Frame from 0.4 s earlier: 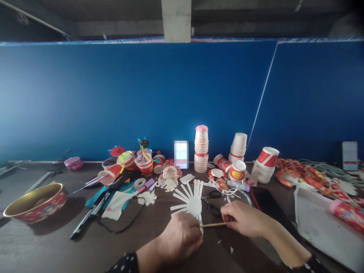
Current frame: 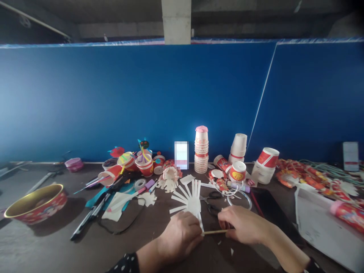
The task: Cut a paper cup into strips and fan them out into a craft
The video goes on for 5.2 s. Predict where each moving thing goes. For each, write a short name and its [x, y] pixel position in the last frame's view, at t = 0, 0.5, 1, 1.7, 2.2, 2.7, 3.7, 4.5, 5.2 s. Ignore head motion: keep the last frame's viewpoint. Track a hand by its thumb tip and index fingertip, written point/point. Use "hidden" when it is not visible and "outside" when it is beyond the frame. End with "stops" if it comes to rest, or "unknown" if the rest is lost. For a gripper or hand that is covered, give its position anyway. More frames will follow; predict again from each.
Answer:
thin wooden stick: [223, 231] [248, 228] [256, 236] [254, 235] [255, 236] [251, 235] [254, 236] [255, 237] [251, 237]
right hand: [228, 232]/[225, 233] [203, 237]/[208, 238] [208, 237]/[204, 239] [209, 238]/[205, 240] [209, 238]/[204, 239] [208, 237]/[204, 238] [207, 235]/[204, 237] [209, 234]/[206, 237] [207, 233]/[208, 240]

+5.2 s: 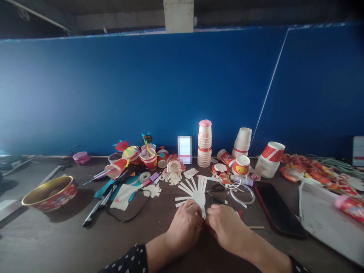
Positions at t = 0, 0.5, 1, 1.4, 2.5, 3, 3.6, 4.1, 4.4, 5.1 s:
thin wooden stick: [254, 227] [254, 227] [254, 227] [253, 226] [251, 224] [258, 223] [255, 229] [254, 229] [256, 227] [247, 225]

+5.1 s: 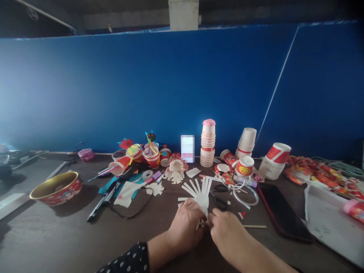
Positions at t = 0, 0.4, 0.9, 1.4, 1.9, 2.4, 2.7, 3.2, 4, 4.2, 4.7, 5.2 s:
right hand: [214, 229]/[211, 233] [215, 229]/[212, 233] [216, 226]/[214, 232] [214, 223]/[216, 231] [213, 220]/[213, 227] [216, 218]/[216, 226] [215, 220]/[217, 230] [213, 220]/[211, 227] [213, 218]/[212, 226] [215, 220]/[214, 229] [214, 227]/[213, 234] [217, 226]/[215, 234]

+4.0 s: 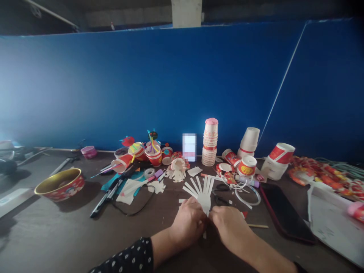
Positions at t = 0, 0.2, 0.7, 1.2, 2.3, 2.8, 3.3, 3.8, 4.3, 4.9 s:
right hand: [215, 217]/[214, 225] [216, 219]/[215, 228] [216, 226]/[215, 233] [219, 225]/[217, 233] [217, 223]/[214, 227] [217, 218]/[217, 226] [216, 230]/[214, 235] [215, 226]/[214, 232] [221, 221]/[218, 228] [217, 224]/[215, 229]

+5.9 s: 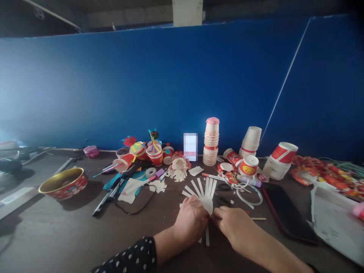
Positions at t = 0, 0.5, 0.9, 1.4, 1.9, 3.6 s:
right hand: [219, 222]/[218, 229] [216, 216]/[217, 224] [218, 215]/[218, 223] [217, 216]/[220, 225] [217, 215]/[218, 224] [219, 220]/[216, 224]

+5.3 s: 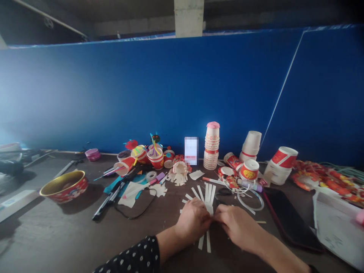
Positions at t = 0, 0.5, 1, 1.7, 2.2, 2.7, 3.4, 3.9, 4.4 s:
white paper cup cut into fanned strips: [208, 209] [208, 210] [209, 209] [207, 208] [207, 209] [208, 209] [205, 207] [203, 200] [204, 200]
thin wooden stick: hidden [259, 222] [259, 222] [223, 231] [215, 230] [216, 229] [218, 235] [217, 230] [217, 230]
left hand: [208, 219]/[207, 225] [207, 219]/[209, 222] [208, 221]/[211, 225] [208, 218]/[207, 222] [208, 213]/[208, 219] [201, 219]/[210, 209] [213, 253]/[211, 239] [212, 234]/[209, 232] [210, 229]/[207, 232]

